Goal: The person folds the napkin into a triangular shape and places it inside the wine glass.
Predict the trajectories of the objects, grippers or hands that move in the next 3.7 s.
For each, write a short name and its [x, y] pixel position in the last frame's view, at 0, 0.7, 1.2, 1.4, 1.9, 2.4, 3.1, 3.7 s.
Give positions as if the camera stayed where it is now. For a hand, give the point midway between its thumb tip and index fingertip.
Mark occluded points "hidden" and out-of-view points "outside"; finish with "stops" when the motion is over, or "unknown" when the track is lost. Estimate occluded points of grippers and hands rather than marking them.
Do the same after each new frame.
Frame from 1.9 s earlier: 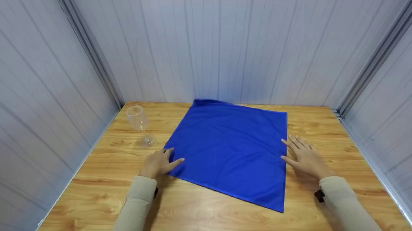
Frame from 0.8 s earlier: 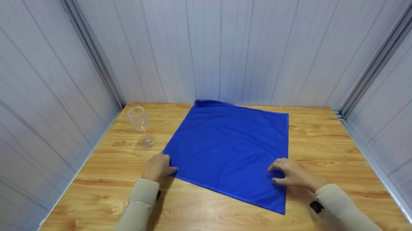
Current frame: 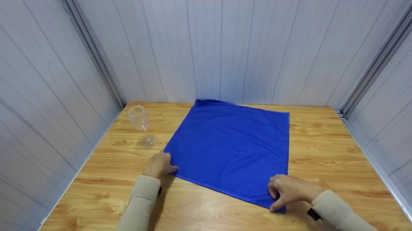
right hand: [272, 204] [273, 201] [273, 193] [271, 186] [270, 170] [263, 151] [244, 135] [239, 139]

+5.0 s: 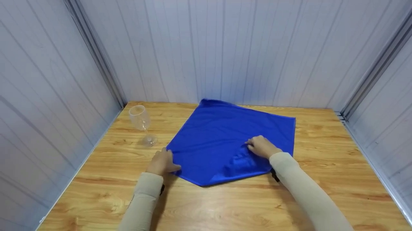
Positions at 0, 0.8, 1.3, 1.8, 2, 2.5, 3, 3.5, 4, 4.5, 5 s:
blue cloth napkin: [232, 143] [234, 144] [236, 145] [238, 147] [238, 147] [240, 148] [242, 149] [243, 151] [244, 150] [243, 148] [242, 147]
left hand: [173, 161] [178, 154] [180, 152] [183, 151] stops
right hand: [244, 144] [249, 147] [251, 150] [254, 154] [254, 154] [255, 157] [255, 159] [258, 162] [254, 155] [248, 140] [245, 137]

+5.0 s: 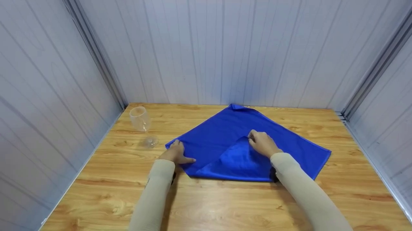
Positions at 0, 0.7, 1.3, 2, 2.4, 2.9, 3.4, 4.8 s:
blue cloth napkin: [243, 148] [242, 147] [243, 147] [245, 152] [245, 154] [247, 158] [248, 162] [248, 158]
right hand: [246, 138] [246, 135] [246, 139] [249, 145] [251, 147] [252, 151] [253, 156] [255, 140]

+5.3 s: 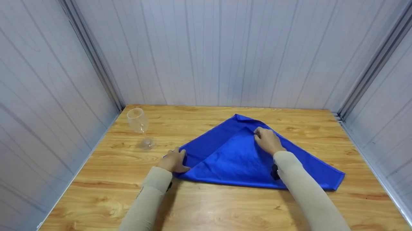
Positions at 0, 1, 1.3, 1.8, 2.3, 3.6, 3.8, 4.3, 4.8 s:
blue cloth napkin: [245, 157] [244, 155] [244, 155] [244, 158] [244, 163] stops
left hand: [186, 160] [183, 160] [183, 160] [182, 164] [181, 168] [198, 156] stops
right hand: [252, 133] [256, 136] [257, 140] [257, 143] [256, 146] [255, 150] [254, 148] [247, 136] [243, 134]

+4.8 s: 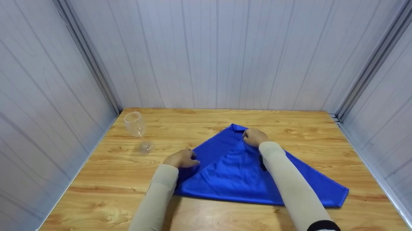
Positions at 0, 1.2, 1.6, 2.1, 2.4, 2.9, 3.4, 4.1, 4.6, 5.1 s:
blue cloth napkin: [244, 169] [244, 168] [244, 168] [244, 168] [244, 169] [244, 168] [244, 165] [244, 162] stops
left hand: [195, 159] [195, 159] [195, 160] [178, 164] [162, 170] [159, 171] stops
right hand: [241, 136] [244, 140] [247, 148] [247, 149] [248, 149] [248, 150] [251, 141] [254, 137] [259, 139] [258, 136]

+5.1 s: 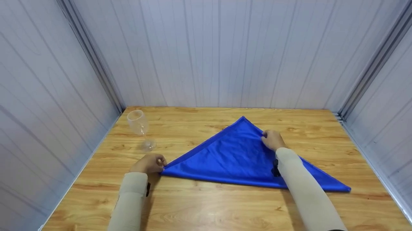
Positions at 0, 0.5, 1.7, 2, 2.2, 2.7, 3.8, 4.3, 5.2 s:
left hand: [161, 168] [160, 170] [171, 170] [169, 173] [167, 172] [168, 170] [168, 167] [166, 166] [159, 171]

